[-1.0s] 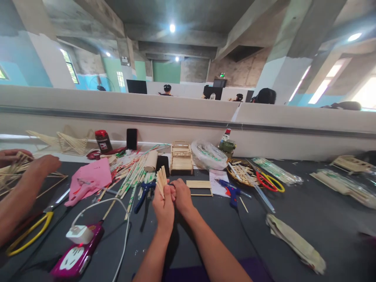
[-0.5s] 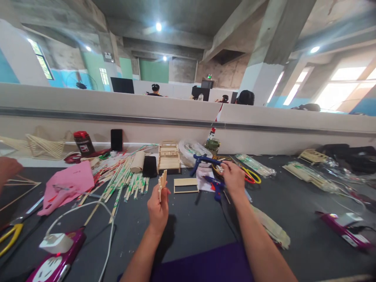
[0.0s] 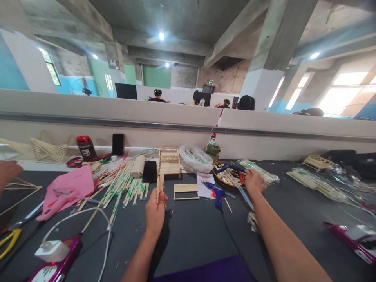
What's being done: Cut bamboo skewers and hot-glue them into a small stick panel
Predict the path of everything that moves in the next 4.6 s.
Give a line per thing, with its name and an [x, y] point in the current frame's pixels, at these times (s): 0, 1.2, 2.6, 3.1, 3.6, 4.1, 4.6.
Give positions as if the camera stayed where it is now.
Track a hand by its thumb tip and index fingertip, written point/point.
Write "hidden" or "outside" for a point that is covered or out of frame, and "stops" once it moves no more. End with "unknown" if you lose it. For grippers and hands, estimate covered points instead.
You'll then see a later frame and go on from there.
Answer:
bundle of cut bamboo sticks: [160, 186] [157, 190] hidden [154, 189] [145, 189] [160, 189] [170, 196]
small bamboo stick panel: [186, 191] [186, 191] [186, 191] [186, 191] [186, 191] [185, 193] [183, 206]
short bamboo offcut: [228, 204] hidden [219, 170] hidden hidden hidden hidden
right hand: [248, 171]/[247, 172] [218, 190]/[215, 190] [218, 178]/[217, 177] [187, 197]/[186, 200] [202, 188]/[198, 187] [187, 202]/[183, 204] [186, 194]/[182, 198]

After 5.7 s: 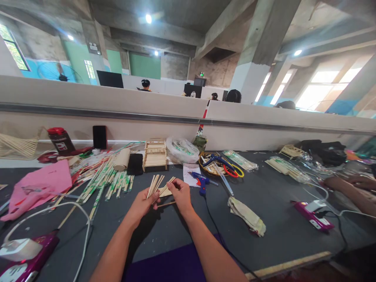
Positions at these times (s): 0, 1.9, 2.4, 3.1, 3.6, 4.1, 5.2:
bundle of cut bamboo sticks: [154, 187] [141, 179] [144, 180] [144, 181] [152, 187] [135, 185] [152, 191]
dark blue cutters: [218, 160] [219, 158] [243, 159] [263, 175] stops
single bamboo stick: hidden hidden hidden hidden [163, 182] [167, 190] [164, 184]
left hand: [162, 192]/[160, 195] [148, 183]/[149, 186] [150, 184]/[151, 187] [150, 185]/[150, 186] [159, 191]/[159, 196] [146, 187]/[146, 189] [158, 190]/[161, 191]
right hand: [169, 183]/[169, 188] [227, 156]/[225, 159] [248, 168]/[248, 168] [217, 161]/[219, 158] [163, 182]/[163, 181] [171, 181]/[171, 184] [165, 185]/[165, 185]

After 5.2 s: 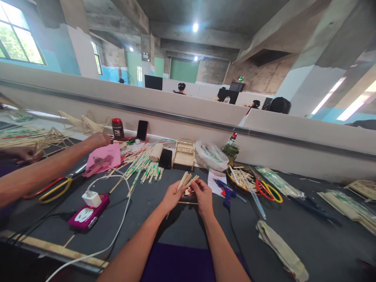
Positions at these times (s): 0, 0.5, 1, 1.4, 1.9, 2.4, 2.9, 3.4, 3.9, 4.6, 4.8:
bundle of cut bamboo sticks: [183, 185] [170, 182] [170, 186] [172, 186] [171, 189] [176, 189] [168, 185] [169, 188] [157, 192] stops
single bamboo stick: [192, 182] hidden hidden hidden hidden hidden [195, 187] [197, 186] [202, 185] [195, 186] [193, 187]
left hand: [186, 186]/[188, 187] [180, 181]/[177, 186] [183, 183]/[176, 190] [182, 183]/[177, 191] [184, 186]/[179, 194] [189, 191]/[186, 193] [169, 187]/[168, 187] [169, 193]/[168, 184] [174, 187]/[176, 184] [190, 201]/[190, 189] [188, 191]/[188, 186]
right hand: [193, 182]/[192, 183] [183, 189]/[182, 188] [184, 188]/[183, 188] [187, 186]/[185, 184] [187, 187]/[185, 185] [189, 186]/[187, 187] [208, 181]/[208, 184] [207, 181]/[208, 184] [215, 182]/[215, 184] unknown

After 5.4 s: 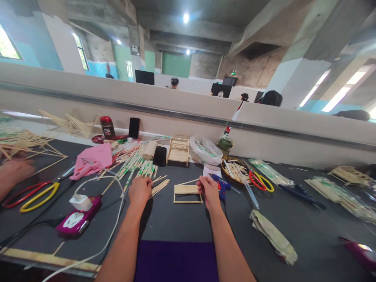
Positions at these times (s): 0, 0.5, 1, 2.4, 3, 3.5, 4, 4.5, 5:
bundle of cut bamboo sticks: [157, 186] [160, 185] [145, 195] stops
blue hot glue gun: [222, 184] [222, 184] [222, 184] [217, 173] [226, 179] [206, 185] [198, 188] [191, 192] [191, 193]
single bamboo stick: [188, 182] [191, 181] [189, 182] [182, 179] [179, 179] [166, 176] stops
left hand: [151, 183]/[151, 185] [157, 188]/[153, 186] [178, 183]/[180, 180] [174, 182]/[177, 183] [172, 181]/[175, 181] [168, 177]/[167, 179] stops
right hand: [200, 176]/[200, 180] [201, 175]/[201, 180] [197, 176]/[197, 180] [217, 180]/[224, 176] [220, 185]/[221, 183] [202, 190]/[203, 191] unknown

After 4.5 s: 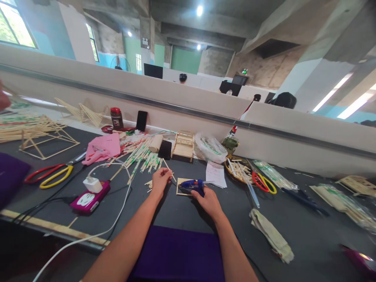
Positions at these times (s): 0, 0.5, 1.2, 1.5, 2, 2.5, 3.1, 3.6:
blue hot glue gun: [194, 186] [193, 186] [194, 186] [194, 186] [194, 187] [198, 184] [221, 187] [221, 189]
right hand: [193, 191]/[195, 190] [192, 191]/[195, 192] [193, 191]/[195, 192] [193, 191]/[195, 191] [193, 192]/[195, 192] [197, 189]/[198, 191] [219, 192]/[222, 197] [220, 193]/[222, 198]

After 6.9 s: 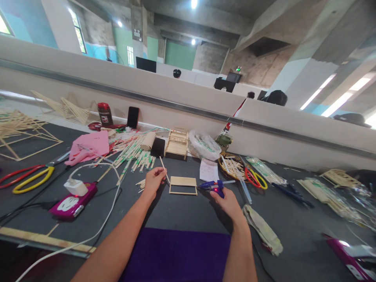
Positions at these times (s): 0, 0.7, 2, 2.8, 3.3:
blue hot glue gun: [213, 186] [221, 180] [218, 178] stops
single bamboo stick: [164, 169] [182, 174] [189, 184] [184, 184] hidden
left hand: [168, 171]/[167, 171] [176, 178]/[180, 177] [183, 183]/[183, 186] [175, 187]/[177, 174] [170, 173]/[171, 170]
right hand: [213, 192]/[214, 194] [218, 183]/[218, 186] [215, 182]/[214, 184] stops

